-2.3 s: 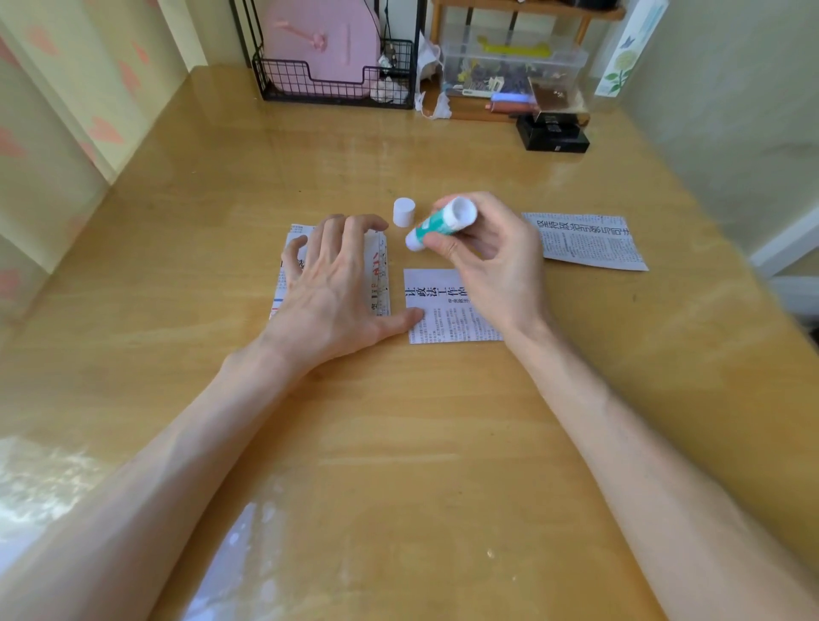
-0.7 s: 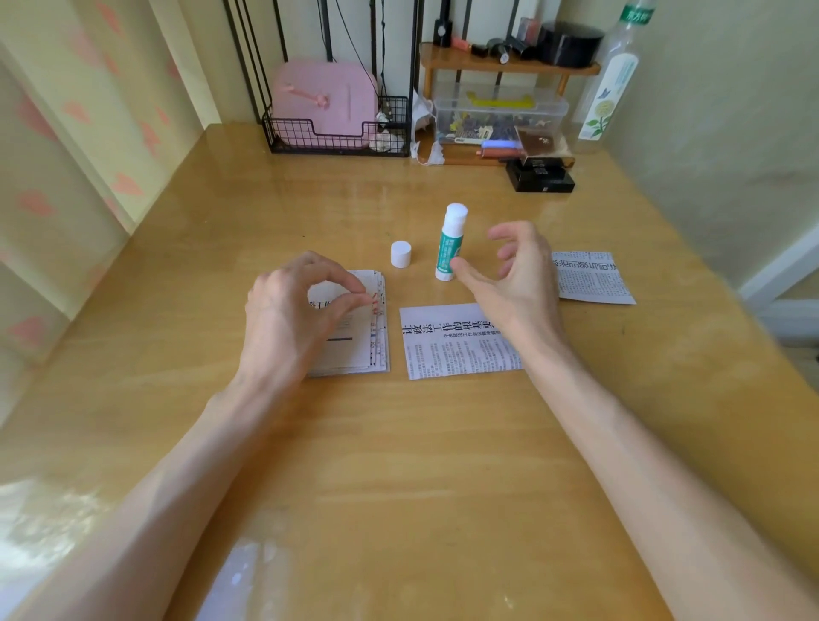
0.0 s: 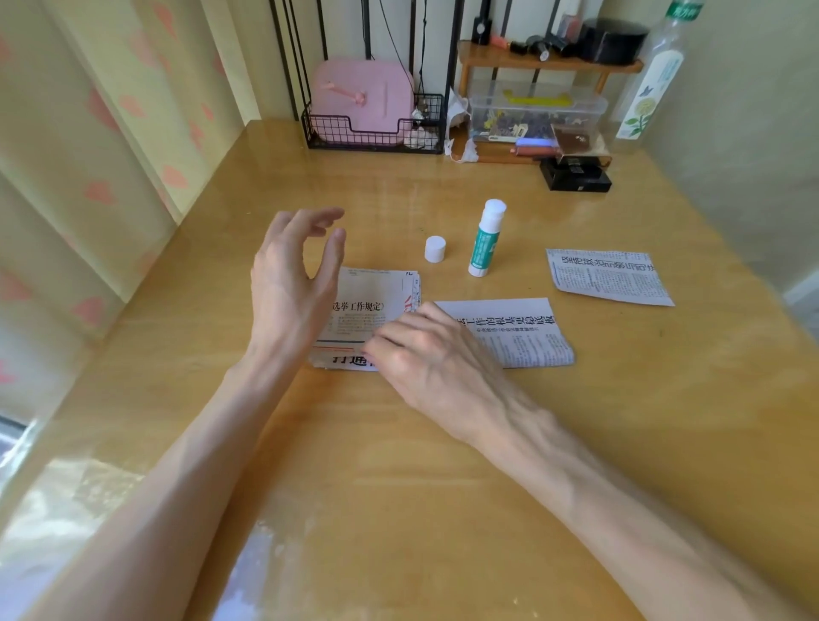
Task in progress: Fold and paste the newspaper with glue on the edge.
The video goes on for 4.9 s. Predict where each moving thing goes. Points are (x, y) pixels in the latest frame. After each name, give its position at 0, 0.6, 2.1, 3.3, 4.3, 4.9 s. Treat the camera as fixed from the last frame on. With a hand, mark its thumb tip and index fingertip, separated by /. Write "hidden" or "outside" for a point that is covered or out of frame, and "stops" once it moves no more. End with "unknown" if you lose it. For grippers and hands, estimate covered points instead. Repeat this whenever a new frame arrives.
newspaper piece printed with 02: (363, 315) (367, 317) (505, 319) (504, 324) (507, 325) (510, 327)
left hand: (335, 226)/(339, 213) (331, 229)/(335, 215) (405, 290)/(420, 264) (461, 338)/(450, 294) (468, 344)/(455, 276) (470, 351)/(460, 282)
right hand: (391, 352)/(389, 364) (364, 372)/(387, 366) (555, 301)/(559, 302) (547, 306)/(552, 309) stops

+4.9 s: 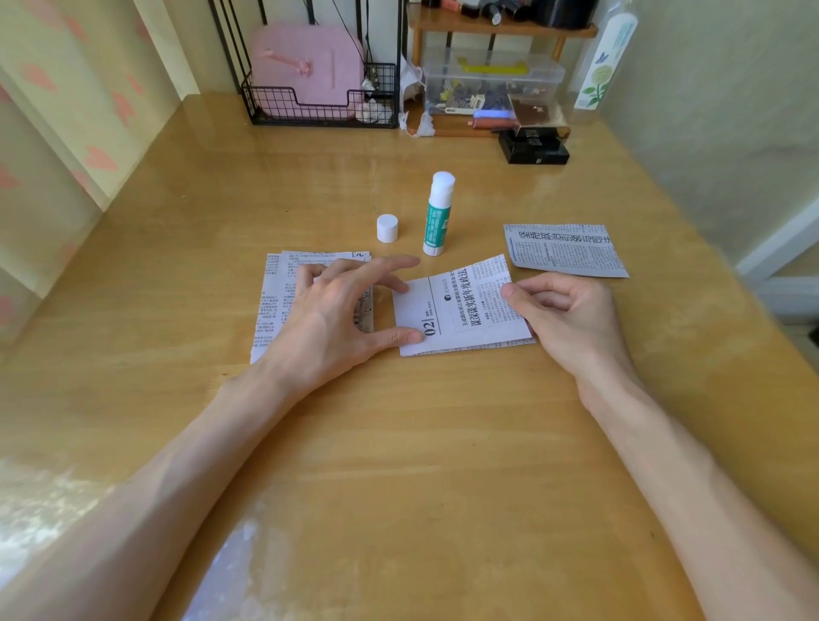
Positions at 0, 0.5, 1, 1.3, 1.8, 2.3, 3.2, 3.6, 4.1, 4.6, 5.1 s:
newspaper piece printed with 02: (461, 306) (462, 307) (462, 314) (457, 316) (451, 312) (430, 304) (441, 317) (464, 315) (443, 314) (452, 316) (462, 314)
left hand: (421, 334)/(410, 261) (423, 337)/(412, 263) (421, 338)/(413, 268) (426, 342)/(412, 270) (426, 339)/(412, 267) (426, 342)/(394, 246) (423, 343)/(402, 253) (426, 343)/(403, 256) stops
right hand: (507, 285)/(511, 290) (507, 287)/(513, 293) (522, 283)/(529, 275) (472, 313)/(467, 311) (438, 319)/(427, 301) (422, 303)/(408, 278) (458, 292)/(449, 278) (503, 285)/(501, 284) (456, 304)/(447, 278) (476, 298)/(460, 288) (431, 315)/(471, 256)

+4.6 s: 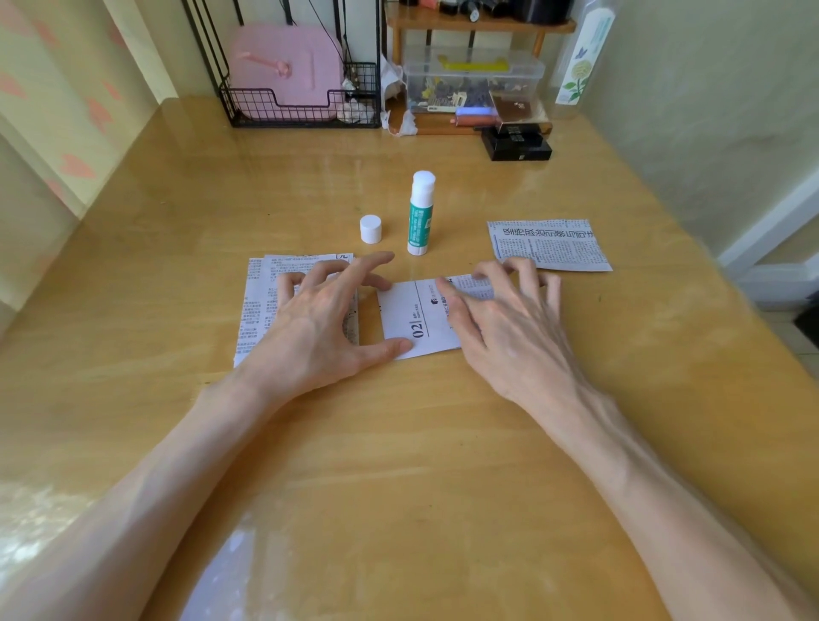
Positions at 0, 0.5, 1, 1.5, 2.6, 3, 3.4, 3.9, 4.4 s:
left hand: (409, 345)/(389, 257) (409, 346)/(392, 256) (404, 351)/(391, 261) (404, 351)/(396, 264) (410, 338)/(418, 304) (408, 340)/(401, 295) (405, 341)/(404, 290) (407, 324)/(402, 283) (407, 333)/(405, 303)
right hand: (460, 297)/(446, 287) (416, 315)/(455, 255) (463, 328)/(508, 234) (486, 315)/(521, 232) (472, 283)/(508, 230) (449, 293)/(509, 228) (506, 257)/(518, 224) (417, 306)/(479, 231) (471, 296)/(500, 229)

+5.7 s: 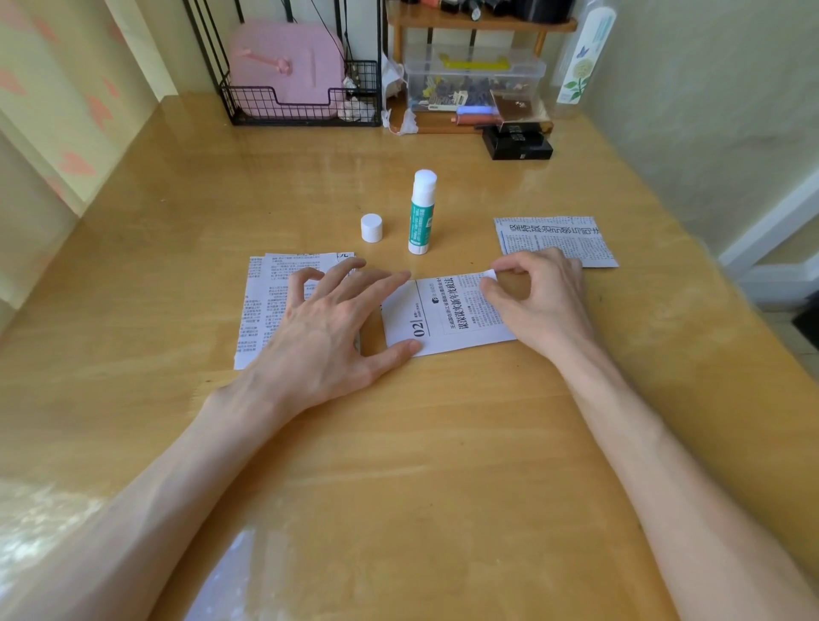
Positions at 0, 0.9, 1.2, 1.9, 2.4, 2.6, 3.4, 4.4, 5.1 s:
newspaper piece printed with 02: (450, 312) (439, 288) (419, 306) (416, 321) (416, 334) (413, 329) (406, 308) (403, 306) (406, 316)
left hand: (417, 339)/(403, 271) (400, 281)/(373, 230) (390, 275)/(390, 275) (397, 280)/(392, 294) (409, 289)/(403, 298) (403, 286)/(397, 298) (375, 269)/(379, 274) (370, 263)/(376, 269) (399, 291)/(396, 287)
right hand: (483, 280)/(492, 266) (472, 271)/(475, 249) (447, 282)/(442, 271) (427, 287)/(426, 282) (420, 289)/(424, 285) (418, 293)/(424, 292) (448, 275)/(447, 275) (451, 273)/(450, 268) (419, 297)/(419, 289)

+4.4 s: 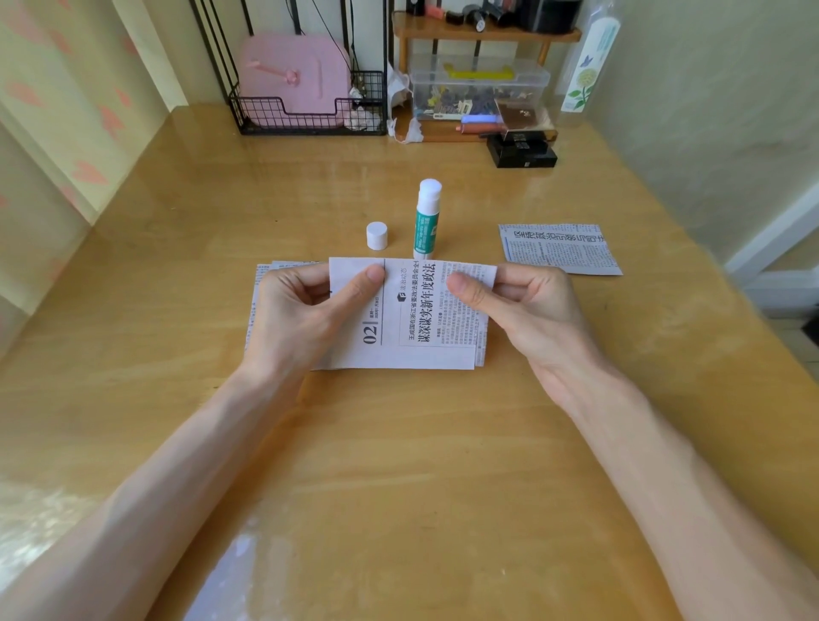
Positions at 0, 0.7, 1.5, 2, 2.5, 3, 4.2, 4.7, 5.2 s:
newspaper piece printed with 02: (408, 314) (411, 324) (434, 299) (431, 305) (433, 304) (438, 296) (435, 289) (428, 282) (426, 281)
left hand: (375, 272)/(381, 277) (404, 298)/(401, 295) (389, 275)/(379, 304) (369, 259)/(377, 270) (376, 259)/(381, 276) (388, 276)/(396, 290) (392, 288)/(396, 291) (378, 277)/(389, 290) (384, 281)/(391, 284)
right hand: (456, 281)/(454, 276) (424, 305)/(424, 296) (444, 289)/(443, 276) (441, 295)/(440, 281) (443, 294)/(442, 279) (445, 289)/(446, 274) (443, 293)/(441, 278) (461, 277)/(455, 274) (468, 269)/(460, 269)

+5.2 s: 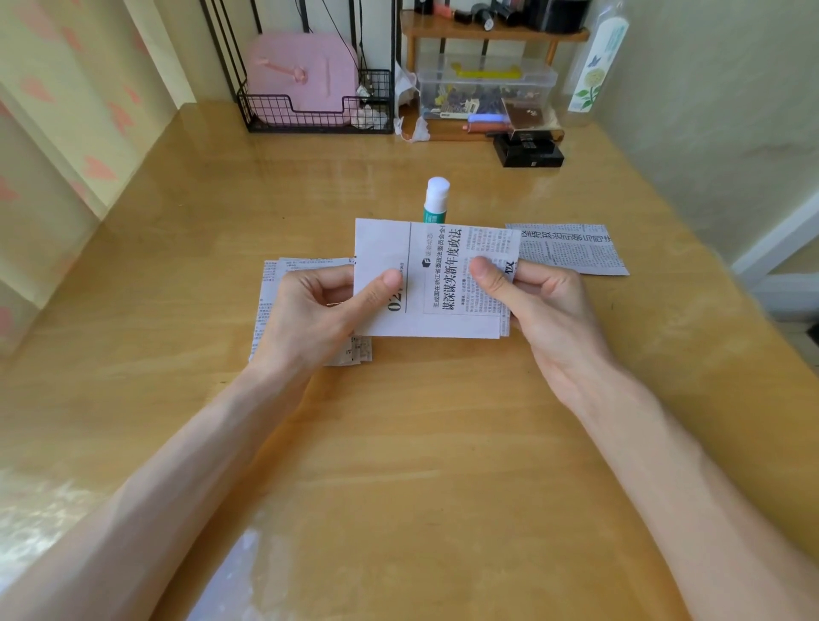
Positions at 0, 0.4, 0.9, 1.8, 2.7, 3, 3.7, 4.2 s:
newspaper piece printed with 02: (434, 279) (434, 275) (430, 273) (418, 282) (422, 297) (426, 298) (428, 281) (433, 274)
left hand: (392, 279)/(399, 281) (397, 288)/(402, 276) (389, 283)/(395, 276) (406, 292)/(403, 288) (401, 280)/(401, 311) (382, 261)/(388, 304) (406, 297)/(408, 300) (412, 305)/(410, 313)
right hand: (476, 267)/(467, 267) (483, 263)/(474, 264) (471, 278)/(470, 263) (444, 299)/(442, 284) (434, 301)/(435, 293) (438, 300)/(437, 289) (436, 300)/(436, 290) (436, 304)/(437, 298)

